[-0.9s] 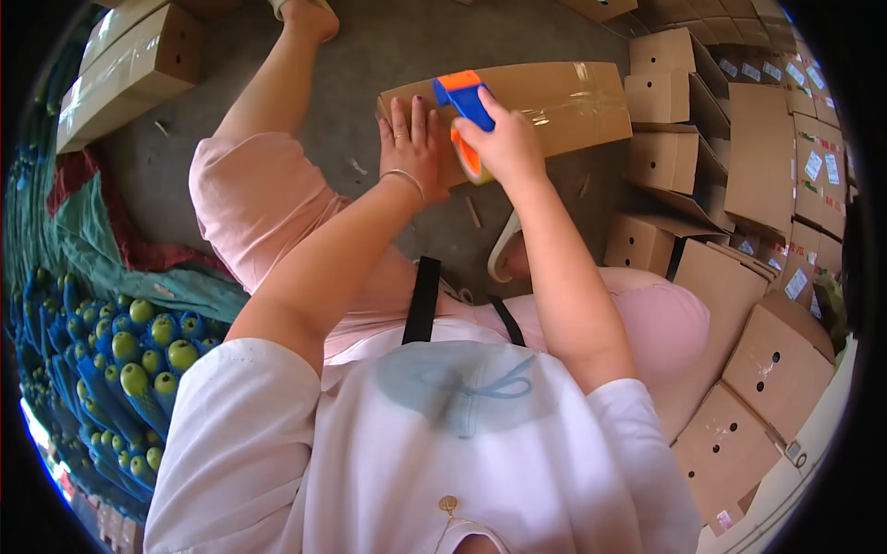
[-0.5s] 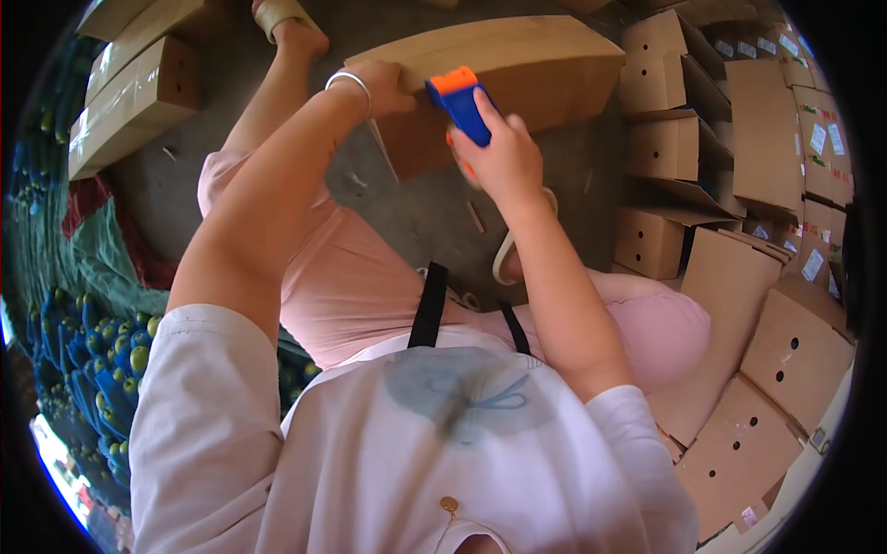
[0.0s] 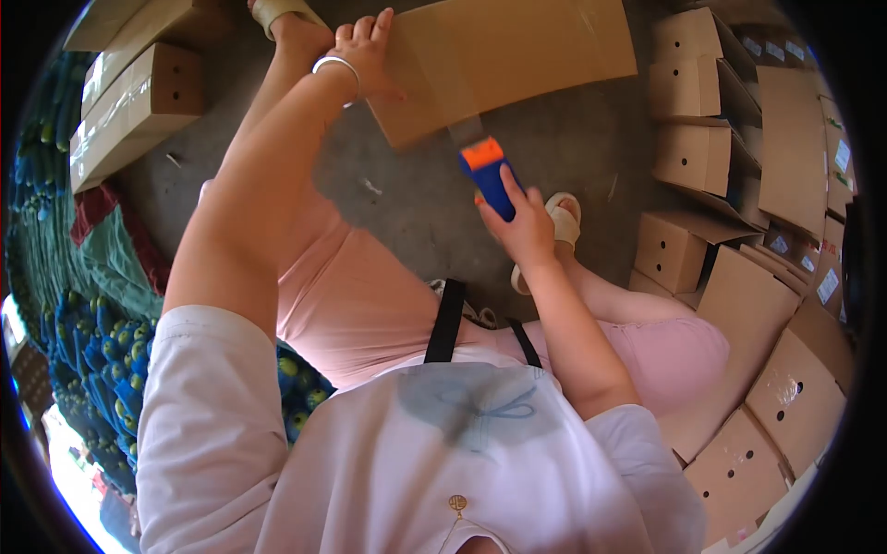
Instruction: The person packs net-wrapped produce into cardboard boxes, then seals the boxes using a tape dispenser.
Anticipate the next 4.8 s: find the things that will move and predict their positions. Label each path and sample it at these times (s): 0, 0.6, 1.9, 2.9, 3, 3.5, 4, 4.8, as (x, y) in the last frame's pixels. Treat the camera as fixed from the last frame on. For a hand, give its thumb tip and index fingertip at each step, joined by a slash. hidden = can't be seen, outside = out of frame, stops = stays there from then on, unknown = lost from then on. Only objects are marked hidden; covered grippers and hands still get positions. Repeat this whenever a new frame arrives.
blue and orange tape dispenser: (489, 177) (477, 178) (636, 17) (608, 184) (614, 189) (621, 210) (696, 235) (634, 140)
long taped cardboard box: (492, 58) (490, 61) (505, 108) outside outside outside hidden hidden
long cardboard box of net-wrapped produce: (707, 169) (707, 169) (707, 169) (707, 169) (718, 181) (680, 170) (517, 129) (522, 120)
left hand: (398, 95)/(388, 10) (391, 100)/(384, 18) (400, 148)/(437, 141) (713, 158)/(737, 160) (722, 179)/(736, 186) (652, 157)/(653, 158) (371, 97)/(370, 94) (482, 119)/(478, 59)
right hand: (480, 203)/(501, 161) (462, 167)/(461, 160) (660, 16)/(643, 25) (617, 190)/(608, 176) (622, 192)/(613, 176) (629, 223)/(622, 205) (708, 253)/(703, 227) (650, 162)/(653, 136)

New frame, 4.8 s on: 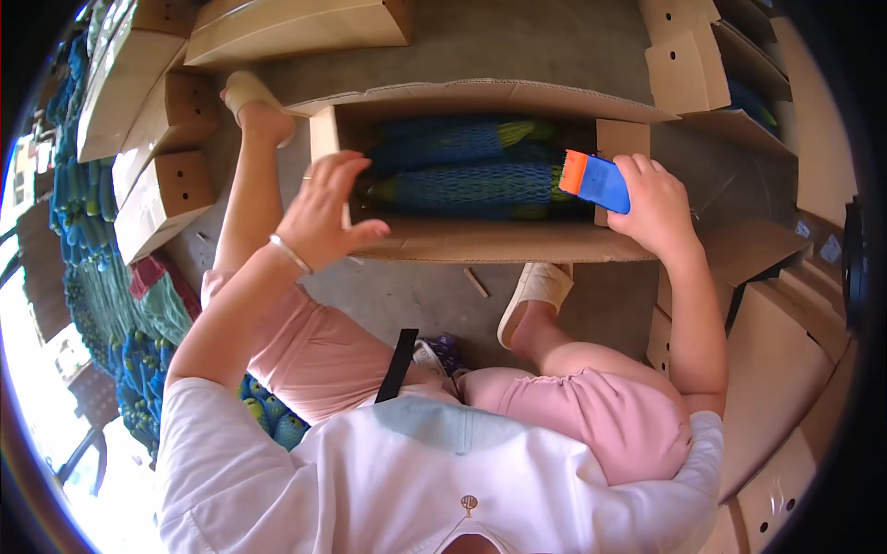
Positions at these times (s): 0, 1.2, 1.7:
blue and orange tape dispenser: (596, 181) (581, 167) (421, 145)
long cardboard box of net-wrapped produce: (478, 173) (485, 171) (499, 171)
left hand: (375, 221)/(357, 158) (339, 93)/(338, 100) (363, 114)/(341, 100)
right hand: (622, 205)/(621, 170) (586, 200)/(590, 157) (451, 191)/(438, 109)

